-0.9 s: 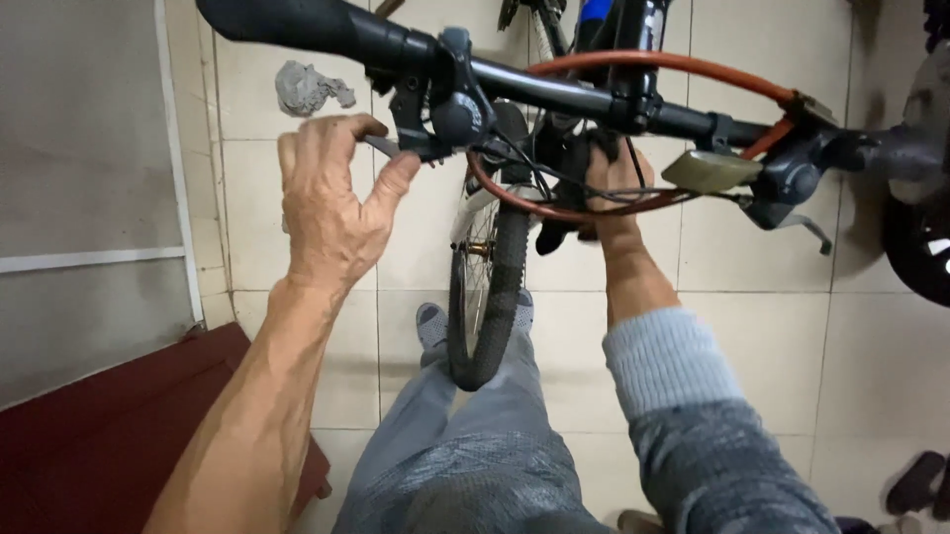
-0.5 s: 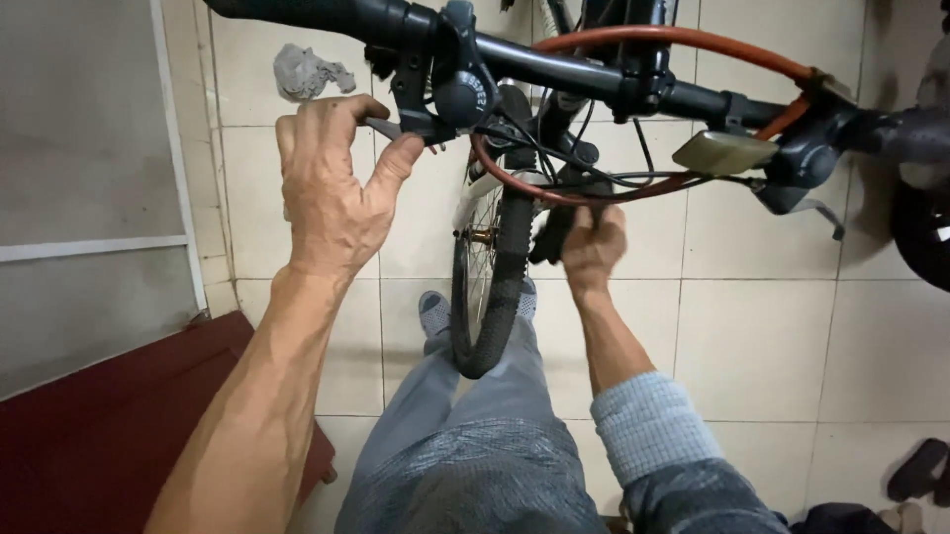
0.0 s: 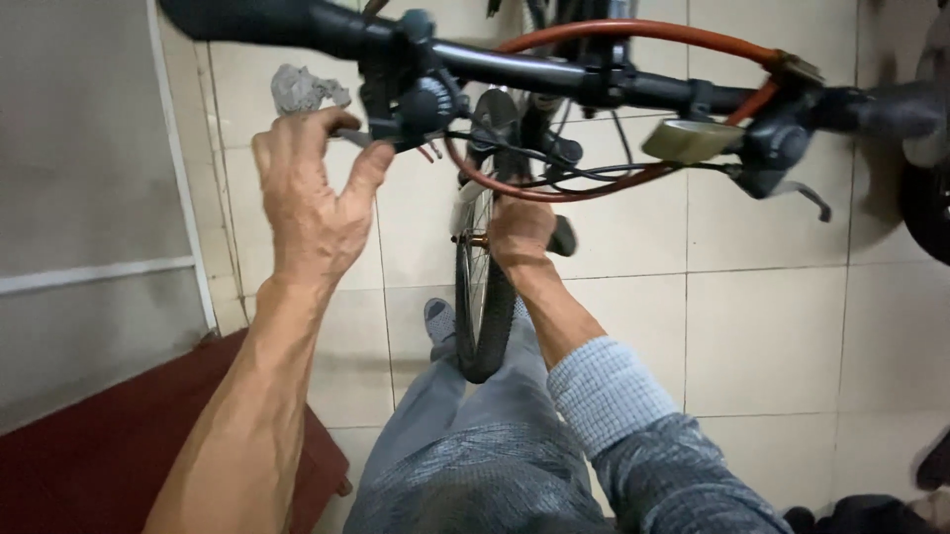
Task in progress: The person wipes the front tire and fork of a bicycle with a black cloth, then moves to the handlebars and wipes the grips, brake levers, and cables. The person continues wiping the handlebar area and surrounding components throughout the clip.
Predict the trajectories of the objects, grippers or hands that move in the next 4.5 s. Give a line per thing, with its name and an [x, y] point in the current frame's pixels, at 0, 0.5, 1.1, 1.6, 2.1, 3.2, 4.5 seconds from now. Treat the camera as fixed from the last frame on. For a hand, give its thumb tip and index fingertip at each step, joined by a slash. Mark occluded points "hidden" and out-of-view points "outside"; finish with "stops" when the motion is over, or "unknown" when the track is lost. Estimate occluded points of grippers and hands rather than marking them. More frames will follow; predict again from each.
blue and white bicycle: [586, 82] [568, 86] [552, 75] [559, 64] [587, 57] [566, 44] [561, 50]
black cloth: [552, 231] [583, 247] [861, 211] [777, 207] [731, 289] [642, 395] [761, 256]
left hand: [384, 152]/[350, 128] [396, 155]/[353, 134] [394, 156]/[353, 132] [392, 169]/[358, 148] [385, 169]/[363, 143] [328, 409]/[333, 412] [399, 389]/[406, 380]
right hand: [506, 200]/[514, 201] [609, 206]/[615, 212] outside [931, 99]/[942, 94] [810, 269]/[810, 275] [699, 360]/[687, 363] [829, 143]/[899, 93]

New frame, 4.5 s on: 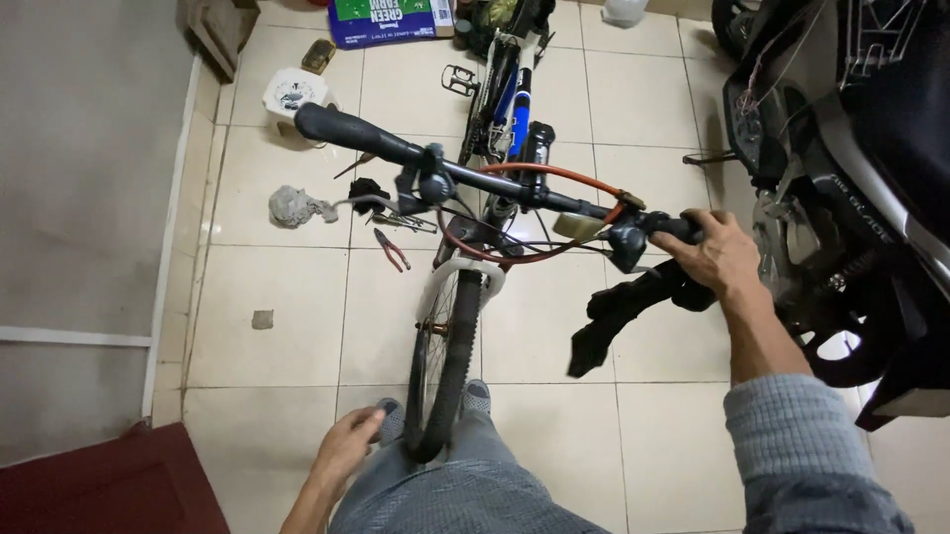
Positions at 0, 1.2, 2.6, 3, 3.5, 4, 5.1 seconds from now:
blue and white bicycle: [512, 185] [467, 166] [473, 151] [469, 159] [468, 168] [472, 158] [463, 158]
black cloth: [635, 304] [548, 343] [730, 262] [642, 164] [527, 161] [587, 89] [523, 110]
left hand: [381, 410]/[383, 411] [578, 282]/[550, 301] [579, 256]/[572, 264] [567, 253]/[569, 255] [568, 251]/[557, 256] [573, 229]/[553, 245] [562, 233]/[544, 245]
right hand: [653, 234]/[686, 216] [561, 327]/[576, 283] [793, 261]/[735, 243] [650, 178]/[624, 150] [529, 134]/[524, 141] [616, 68]/[565, 77] [529, 113]/[497, 96]

